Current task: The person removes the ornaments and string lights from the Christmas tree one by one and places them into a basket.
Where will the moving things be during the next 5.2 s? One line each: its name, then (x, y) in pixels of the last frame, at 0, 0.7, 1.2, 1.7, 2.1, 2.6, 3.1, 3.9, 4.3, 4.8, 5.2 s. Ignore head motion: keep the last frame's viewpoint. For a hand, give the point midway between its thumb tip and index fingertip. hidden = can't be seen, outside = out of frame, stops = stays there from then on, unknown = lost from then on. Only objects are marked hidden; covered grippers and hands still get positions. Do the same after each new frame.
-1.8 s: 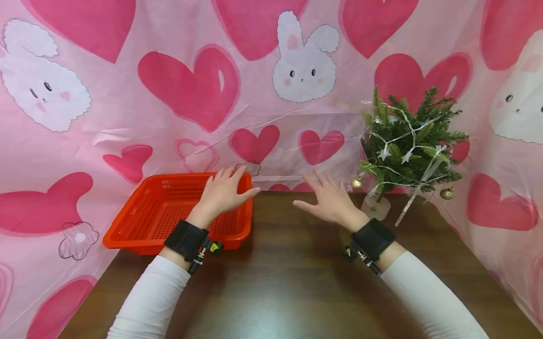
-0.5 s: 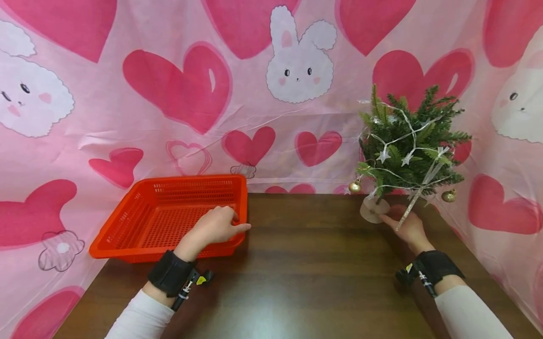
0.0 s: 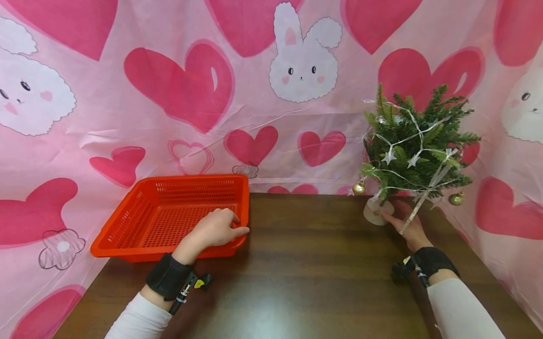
small Christmas tree: (413, 150) (414, 150) (409, 152) (410, 153) (411, 152) (400, 153) stops
gold ball ornament: (359, 189) (359, 190) (349, 189) (349, 189) (349, 190) (338, 189) (338, 190) (340, 190) stops
gold star ornament: (414, 211) (416, 212) (404, 213) (403, 214) (403, 215) (386, 214) (385, 215) (377, 215) stops
left hand: (242, 234) (243, 234) (243, 235) (253, 240) (263, 235) (263, 236) (271, 240) (285, 246) (287, 240) (317, 194) (340, 181)
right hand: (392, 207) (388, 205) (383, 209) (383, 210) (383, 210) (377, 212) (377, 213) stops

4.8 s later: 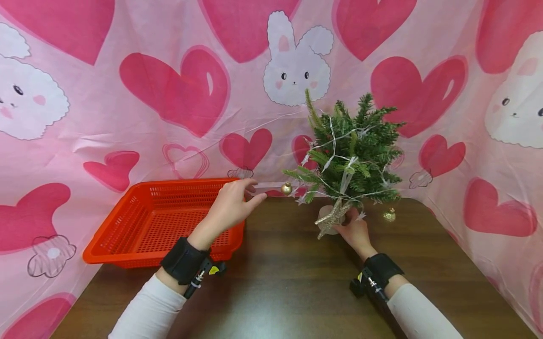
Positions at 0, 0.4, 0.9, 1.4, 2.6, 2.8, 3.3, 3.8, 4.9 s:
gold ball ornament: (287, 188) (287, 188) (286, 186) (287, 186) (285, 183) (284, 181) (283, 177) (283, 172) (277, 167)
left hand: (262, 191) (284, 180) (292, 185) (292, 187) (290, 184) (289, 182) (288, 178) (286, 172) (281, 168)

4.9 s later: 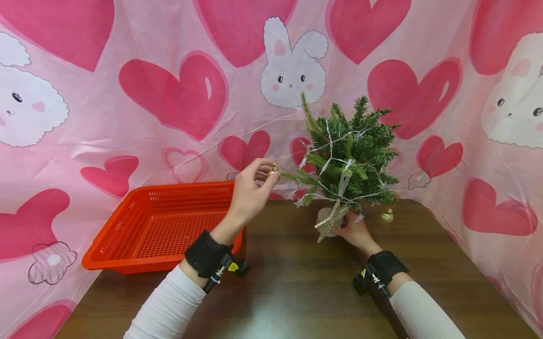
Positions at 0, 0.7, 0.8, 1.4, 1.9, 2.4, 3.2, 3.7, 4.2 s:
gold ball ornament: (273, 169) (255, 171) (252, 172) (231, 175) (211, 177) (198, 181) (185, 198) (177, 213) (172, 223)
left hand: (278, 170) (258, 171) (255, 172) (232, 174) (212, 177) (199, 181) (184, 199) (177, 214) (170, 226)

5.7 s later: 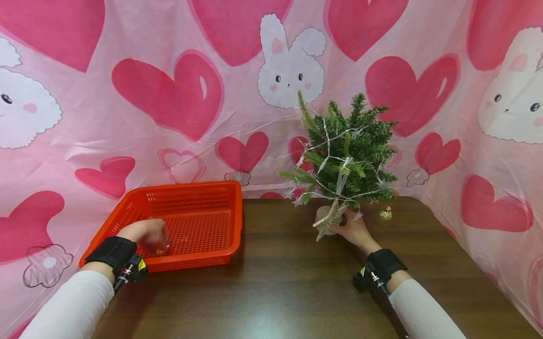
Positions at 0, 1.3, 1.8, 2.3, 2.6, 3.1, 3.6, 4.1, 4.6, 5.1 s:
left hand: (162, 252) (164, 257) (169, 245) (210, 214) (242, 207) (285, 214) (311, 222) (327, 224) (334, 214) (337, 207)

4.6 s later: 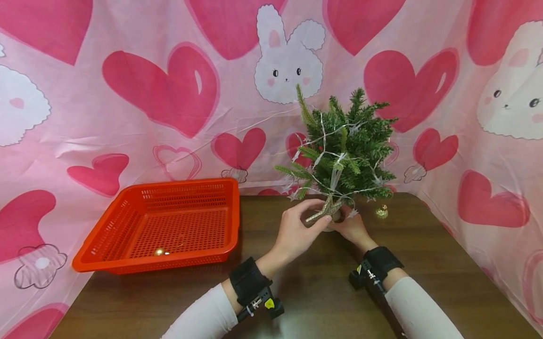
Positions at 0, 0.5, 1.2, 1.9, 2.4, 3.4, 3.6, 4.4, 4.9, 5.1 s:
gold star ornament: (325, 212) (327, 212) (328, 211) (329, 212) (327, 212) (329, 205) (330, 204) (330, 199) (332, 196) (332, 195)
left hand: (330, 211) (333, 204) (334, 198) (333, 195) (330, 191) (331, 175) (333, 173) (333, 164) (335, 158) (335, 157)

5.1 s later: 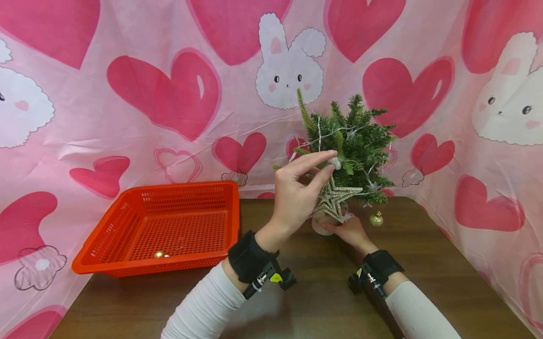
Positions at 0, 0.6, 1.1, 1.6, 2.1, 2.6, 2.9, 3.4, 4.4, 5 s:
gold star ornament: (331, 198) (320, 194) (297, 194) (259, 188) (223, 190) (204, 195) (195, 198) (188, 205) (181, 226) (185, 233)
left hand: (335, 159) (323, 156) (302, 157) (262, 152) (223, 154) (202, 161) (196, 166) (189, 175) (189, 200) (193, 211)

